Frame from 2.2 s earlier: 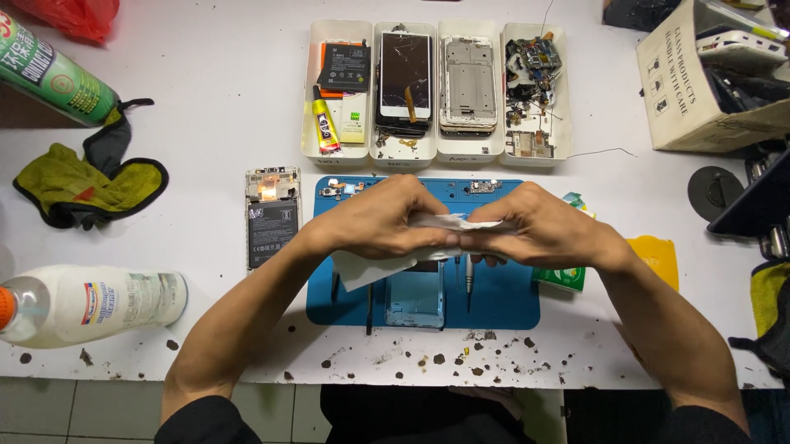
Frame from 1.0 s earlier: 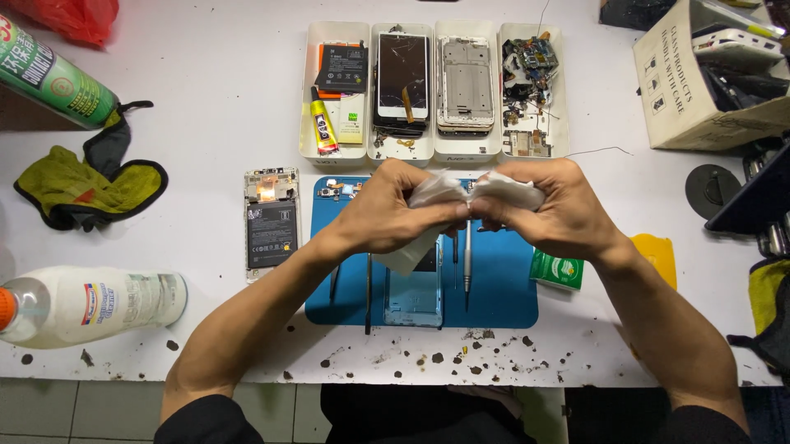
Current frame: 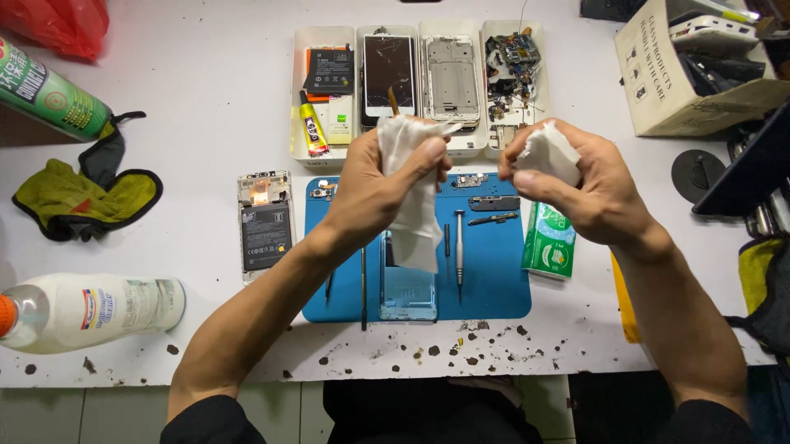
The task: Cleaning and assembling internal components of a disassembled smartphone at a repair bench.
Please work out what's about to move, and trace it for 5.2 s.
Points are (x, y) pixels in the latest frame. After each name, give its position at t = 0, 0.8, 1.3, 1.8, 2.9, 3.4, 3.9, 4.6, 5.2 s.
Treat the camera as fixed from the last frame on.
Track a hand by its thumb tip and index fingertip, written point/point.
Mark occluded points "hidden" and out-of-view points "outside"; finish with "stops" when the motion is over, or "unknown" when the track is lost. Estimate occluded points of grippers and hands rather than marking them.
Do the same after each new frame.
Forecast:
large white tissue piece: (412, 197) (560, 223) (563, 215) (579, 209) stops
small white tissue piece: (547, 153) (600, 229) (573, 251) (503, 244) (453, 227) (406, 210) (419, 196) (411, 188) (426, 194)
white spray bottle with orange trigger: (86, 311) (86, 311) (86, 311) (86, 311) (62, 317) (235, 325) (303, 297) (295, 288) (90, 278)
left hand: (438, 147)/(445, 146) (390, 193)/(379, 153) (338, 217)/(325, 180) (411, 283)/(405, 231) (55, 322)/outside (298, 325)/(326, 206) (383, 279)/(391, 240) (356, 269)/(375, 228) (63, 252)/(24, 175)
right hand: (517, 179)/(510, 158) (567, 224)/(589, 252) (533, 264)/(558, 221) (492, 254)/(467, 229) (460, 217)/(447, 223) (414, 211)/(413, 182) (426, 190)/(421, 162) (440, 189)/(421, 158) (445, 198)/(443, 161)

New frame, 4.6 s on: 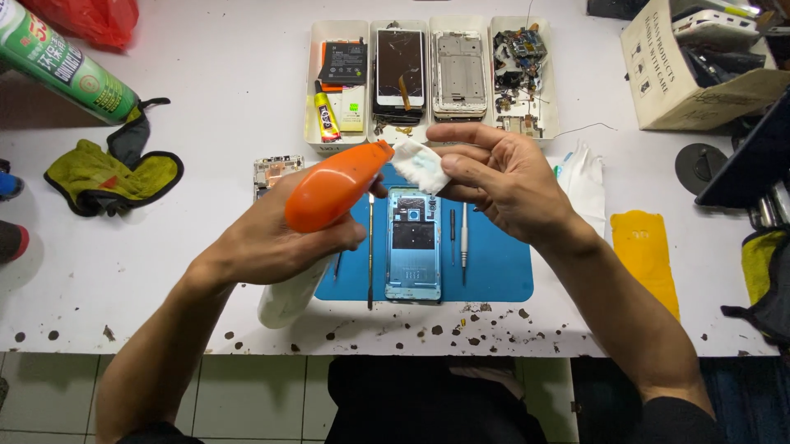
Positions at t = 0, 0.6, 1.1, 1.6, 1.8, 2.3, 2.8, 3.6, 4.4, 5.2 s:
small white tissue piece: (418, 163) (432, 175) (420, 171) (405, 173) (399, 175) (441, 157) (446, 168) (429, 171) (418, 174) (406, 186)
white spray bottle with orange trigger: (309, 247) (121, 238) stops
left hand: (365, 232)/(383, 197) (97, 214)/(66, 142) (128, 240)/(59, 168) (149, 245)/(65, 191) (138, 269)/(60, 198) (385, 294)/(392, 283) (414, 301)/(407, 304) (409, 304)/(408, 302) (367, 167)/(381, 154) (390, 210)/(404, 192)
right hand: (445, 164)/(428, 135) (451, 178)/(450, 144) (435, 176)/(444, 140) (423, 182)/(421, 162) (418, 186)/(410, 174) (456, 163)/(474, 122) (465, 174)/(481, 134) (446, 174)/(458, 136) (438, 173)/(442, 136) (419, 199)/(409, 185)

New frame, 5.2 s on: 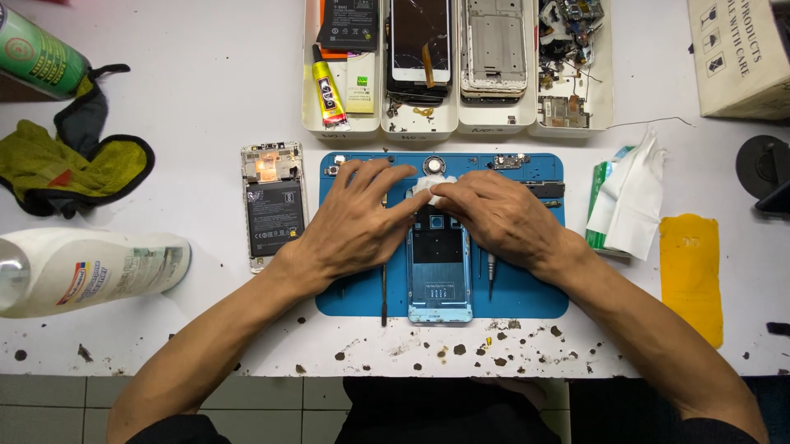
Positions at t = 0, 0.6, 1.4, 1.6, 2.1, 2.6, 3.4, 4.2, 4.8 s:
dark metal tweezers: (346, 260) (346, 260) (346, 260) (346, 260) (365, 239) (509, 202) (487, 191) stops
silver precision screwdriver: (491, 263) (494, 247) (498, 251) (487, 250) stops
left hand: (409, 215)/(427, 194) (404, 219)/(428, 195) (385, 195)/(392, 165) (352, 211)/(336, 195) (356, 251)/(357, 230) (402, 209)/(415, 196) (408, 230)/(406, 191) (417, 233)/(409, 191) (416, 232)/(408, 191)
right hand: (445, 203)/(434, 188) (492, 248)/(507, 247) (503, 253)/(519, 253) (533, 238)/(533, 229) (489, 260)/(481, 247) (482, 198)/(467, 189) (463, 201)/(464, 193) (455, 200)/(459, 198) (461, 196)/(465, 192)

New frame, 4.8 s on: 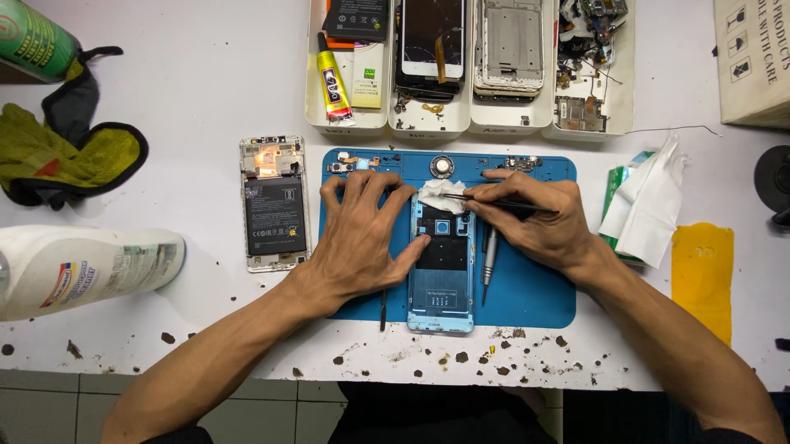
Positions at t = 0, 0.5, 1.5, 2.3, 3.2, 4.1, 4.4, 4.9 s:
dark metal tweezers: (500, 202) (500, 203) (478, 206) (479, 207) (477, 204) (473, 200) (473, 197) (485, 193)
left hand: (421, 235)/(414, 193) (422, 235)/(414, 192) (421, 237)/(430, 198) (421, 237)/(419, 196) stops
right hand: (470, 201)/(475, 197) (467, 200)/(473, 199) (491, 207)/(473, 200) (465, 205)/(450, 205) (469, 206)/(455, 205) (461, 210)/(449, 206) (458, 209)/(448, 207) (462, 204)/(450, 200)

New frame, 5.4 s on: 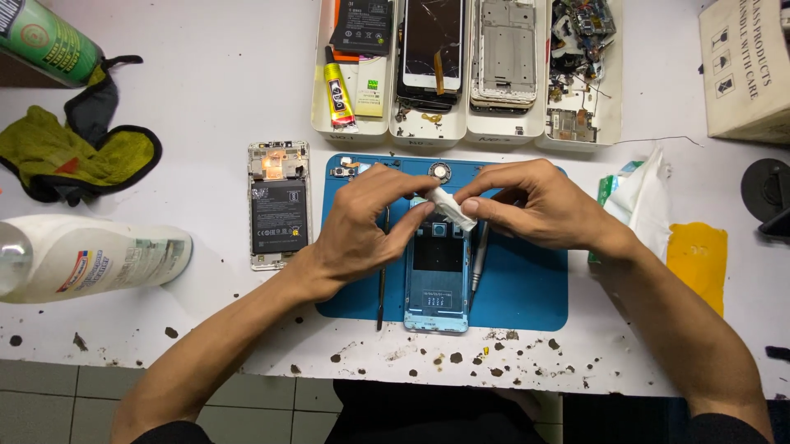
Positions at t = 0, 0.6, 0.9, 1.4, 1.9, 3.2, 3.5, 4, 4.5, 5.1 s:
small white tissue piece: (451, 207) (446, 203) (444, 206) (445, 211) (450, 208) (439, 202) (430, 203) stops
dark metal tweezers: (509, 197) hidden hidden hidden (501, 198) (470, 208) (449, 207) (439, 203) (462, 197) hidden
left hand: (429, 202)/(444, 177) (453, 214)/(446, 176) (444, 211)/(447, 184) (447, 219)/(443, 198) (445, 220)/(453, 198) (418, 243)/(405, 200) (418, 245)/(410, 198) (418, 244)/(411, 199) (419, 245)/(420, 207) (418, 245)/(419, 209)
right hand: (467, 201)/(455, 206) (466, 204)/(451, 205) (469, 204)/(456, 207) (454, 220)/(447, 204) (452, 212)/(448, 194) (447, 202)/(436, 196) (443, 205)/(431, 201) (437, 203)/(426, 201) (437, 204)/(433, 183) (431, 221)/(442, 204)

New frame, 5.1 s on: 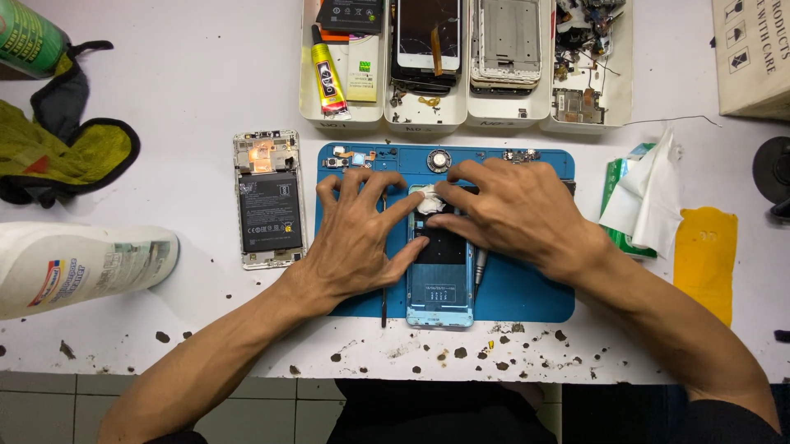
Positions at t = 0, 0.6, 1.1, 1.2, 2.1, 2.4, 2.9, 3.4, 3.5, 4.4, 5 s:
right hand: (433, 213)/(445, 195) (440, 191)/(451, 197) (455, 188)/(462, 191) (451, 192)/(458, 196) (436, 194)/(434, 198) (448, 196)/(446, 201) (446, 191)/(445, 198) (440, 193)/(437, 199) (444, 194)/(443, 201) (445, 192)/(442, 197) (434, 189)/(434, 197)

